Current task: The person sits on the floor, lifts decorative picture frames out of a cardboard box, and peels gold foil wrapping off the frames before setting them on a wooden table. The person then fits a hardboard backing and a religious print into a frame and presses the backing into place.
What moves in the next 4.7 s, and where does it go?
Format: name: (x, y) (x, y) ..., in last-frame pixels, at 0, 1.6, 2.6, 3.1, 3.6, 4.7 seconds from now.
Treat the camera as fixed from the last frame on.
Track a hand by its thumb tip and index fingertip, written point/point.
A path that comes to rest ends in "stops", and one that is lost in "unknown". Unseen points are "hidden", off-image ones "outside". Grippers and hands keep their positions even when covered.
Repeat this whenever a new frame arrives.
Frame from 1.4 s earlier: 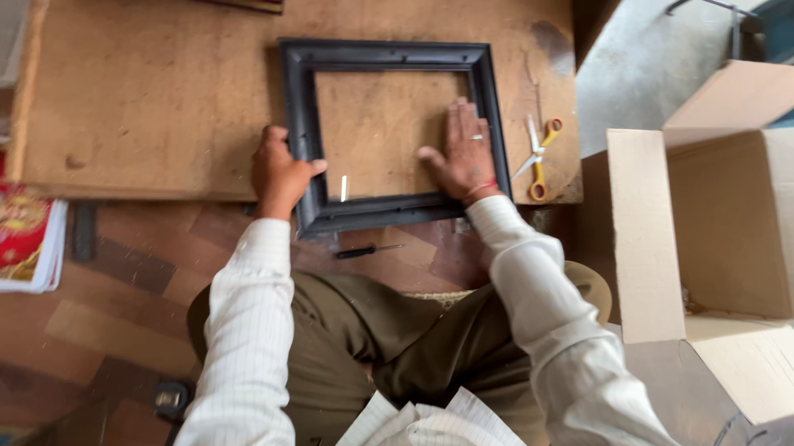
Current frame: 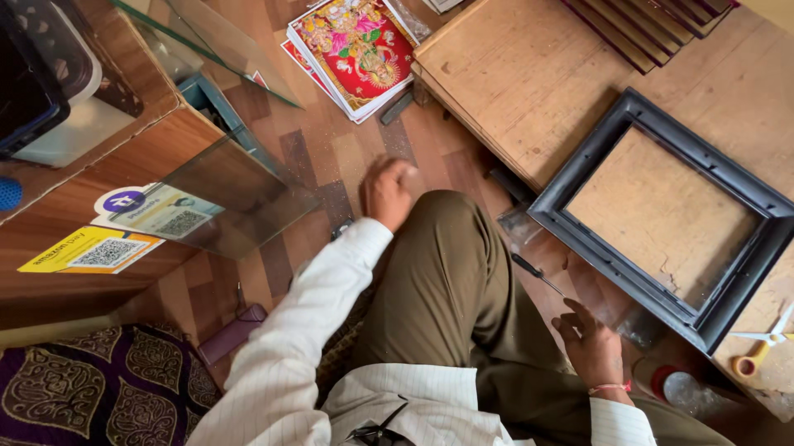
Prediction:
picture frame with purple-gold front and black back: (666, 217) (666, 217) (666, 217) (666, 217) (666, 217) (646, 222)
red religious print with white back: (354, 52) (511, 12) outside outside outside (637, 221)
left hand: (413, 168)/(411, 168) outside outside outside outside (563, 184)/(560, 152)
right hand: (558, 322)/(567, 302) (547, 319)/(555, 311) outside outside outside (692, 302)/(705, 305)

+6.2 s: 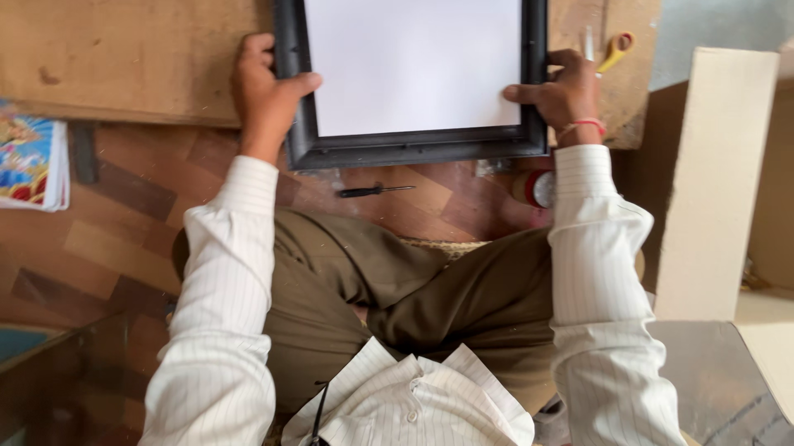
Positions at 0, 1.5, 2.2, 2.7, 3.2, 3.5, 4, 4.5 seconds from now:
picture frame with purple-gold front and black back: (416, 64) (417, 42) (418, 55) (409, 57) (405, 54) (404, 53) (406, 55) (411, 58)
red religious print with white back: (416, 62) (414, 40) (415, 53) stops

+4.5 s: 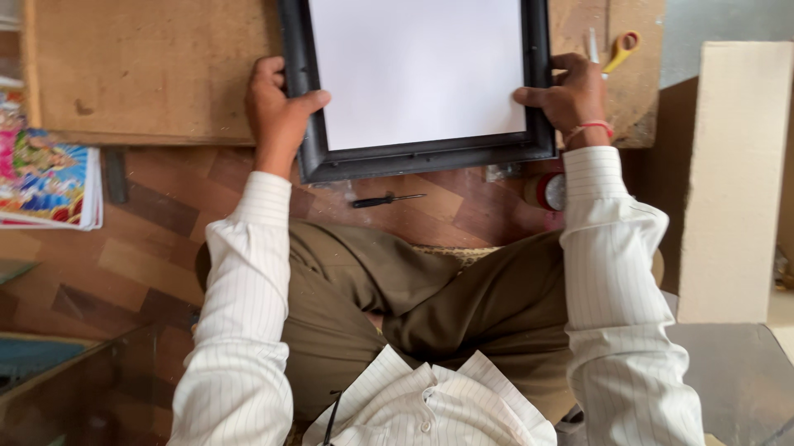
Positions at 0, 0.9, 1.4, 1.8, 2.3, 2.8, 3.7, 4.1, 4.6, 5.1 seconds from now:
picture frame with purple-gold front and black back: (418, 69) (423, 55) (418, 57) (423, 49) (431, 78) (322, 77) (460, 154) (454, 155) (423, 56) (424, 57)
red religious print with white back: (418, 67) (421, 54) (398, 63) (398, 63) (398, 63) hidden hidden hidden hidden hidden
brown hardboard backing: hidden hidden outside outside outside (462, 22) (438, 36) (438, 34) (425, 53) (423, 57)
left hand: (327, 94)/(287, 62) (333, 95)/(289, 59) (343, 81)/(297, 47) (348, 79)/(300, 45) (305, 42)/(293, 43) (293, 44)/(298, 58) (315, 59)/(305, 51) (322, 68)/(307, 56) (318, 75)/(302, 61) (332, 71)/(297, 59)
right hand: (518, 96)/(548, 65) (519, 90)/(549, 58) outside outside outside (634, 93)/(630, 57) (589, 97)/(588, 61) (584, 102)/(581, 68) (542, 119)/(571, 103) (522, 58)/(545, 50)

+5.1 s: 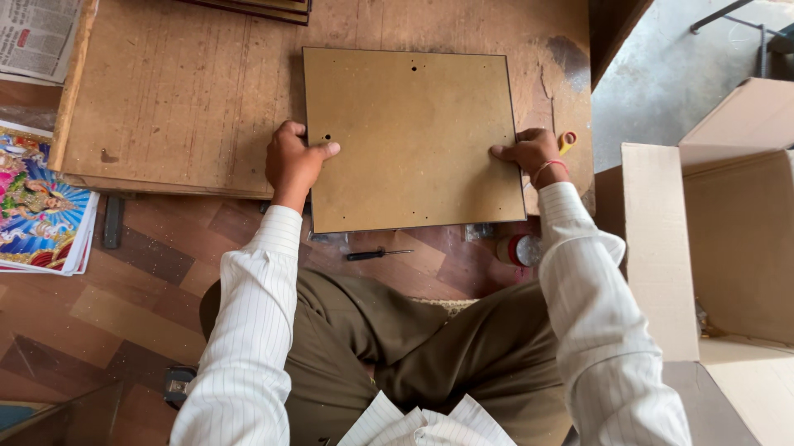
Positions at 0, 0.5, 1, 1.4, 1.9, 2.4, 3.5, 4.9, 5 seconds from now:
picture frame with purple-gold front and black back: (412, 140) (463, 97) (568, 366) (553, 349) (581, 372) (580, 380) (410, 145) (411, 137) (411, 137)
red religious print with white back: hidden hidden (509, 262) (504, 266) (466, 274) (473, 281) hidden hidden hidden
brown hardboard backing: (412, 140) (453, 88) hidden hidden hidden hidden (404, 148) (405, 140) (409, 139)
left hand: (336, 146)/(306, 134) (319, 125)/(293, 105) (350, 259)/(326, 240) (328, 245)/(310, 251) (313, 274)/(270, 269) (322, 287)/(279, 280) (325, 128)/(302, 115) (320, 165)/(308, 142) (321, 164)/(307, 140)
right hand: (488, 147)/(505, 142) (544, 143)/(559, 130) (650, 267)/(678, 272) (616, 281)/(648, 272) (641, 288)/(665, 292) (633, 280)/(664, 283) (480, 138)/(502, 127) (518, 196)/(514, 189) (528, 186)/(526, 187)

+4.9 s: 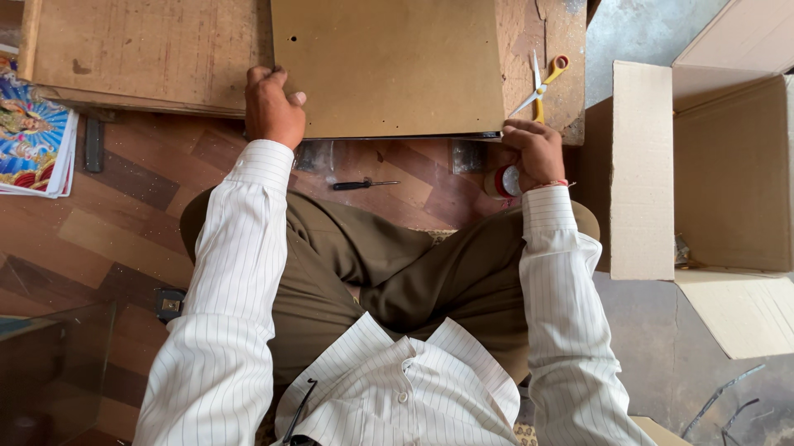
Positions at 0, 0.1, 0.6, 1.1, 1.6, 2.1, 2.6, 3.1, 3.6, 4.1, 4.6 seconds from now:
red religious print with white back: hidden hidden hidden (378, 43) (378, 43) (378, 46) (384, 61) (385, 62) (386, 62) (391, 56) (389, 52)
brown hardboard backing: (387, 62) (391, 60) (401, 49) outside outside outside (540, 4) stops
left hand: (299, 93)/(284, 67) (300, 91)/(284, 65) (288, 61)/(268, 48) (289, 65)/(275, 47) (353, 106)/(339, 82) (385, 132)/(357, 91) (401, 142)/(377, 90) stops
right hand: (507, 128)/(503, 121) (518, 116)/(516, 118) (525, 82)/(508, 82) (601, 48)/(587, 44) outside/(538, 1) outside (488, 91)/(497, 80) (471, 106)/(480, 99) stops

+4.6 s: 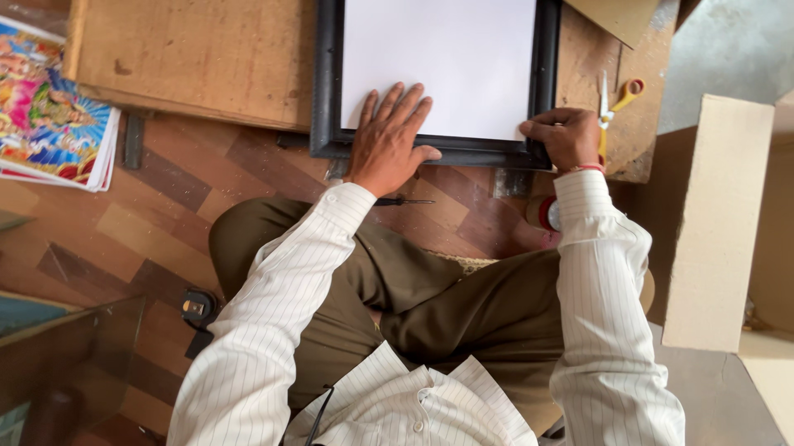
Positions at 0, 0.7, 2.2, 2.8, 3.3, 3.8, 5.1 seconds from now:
brown hardboard backing: (618, 16) (618, 16) (618, 16) outside (491, 12) (440, 39) (440, 71)
left hand: (440, 155)/(426, 101) (438, 155)/(424, 102) (303, 61)/(305, 63) (302, 54)/(304, 52) (315, 39)/(318, 38) (326, 42)/(329, 43) (346, 77)/(324, 56)
right hand: (526, 127)/(532, 121) (522, 126)/(529, 122) (676, 2)/(652, 17) outside (685, 85)/(679, 51) (619, 89)/(617, 55) (568, 114)/(565, 113)

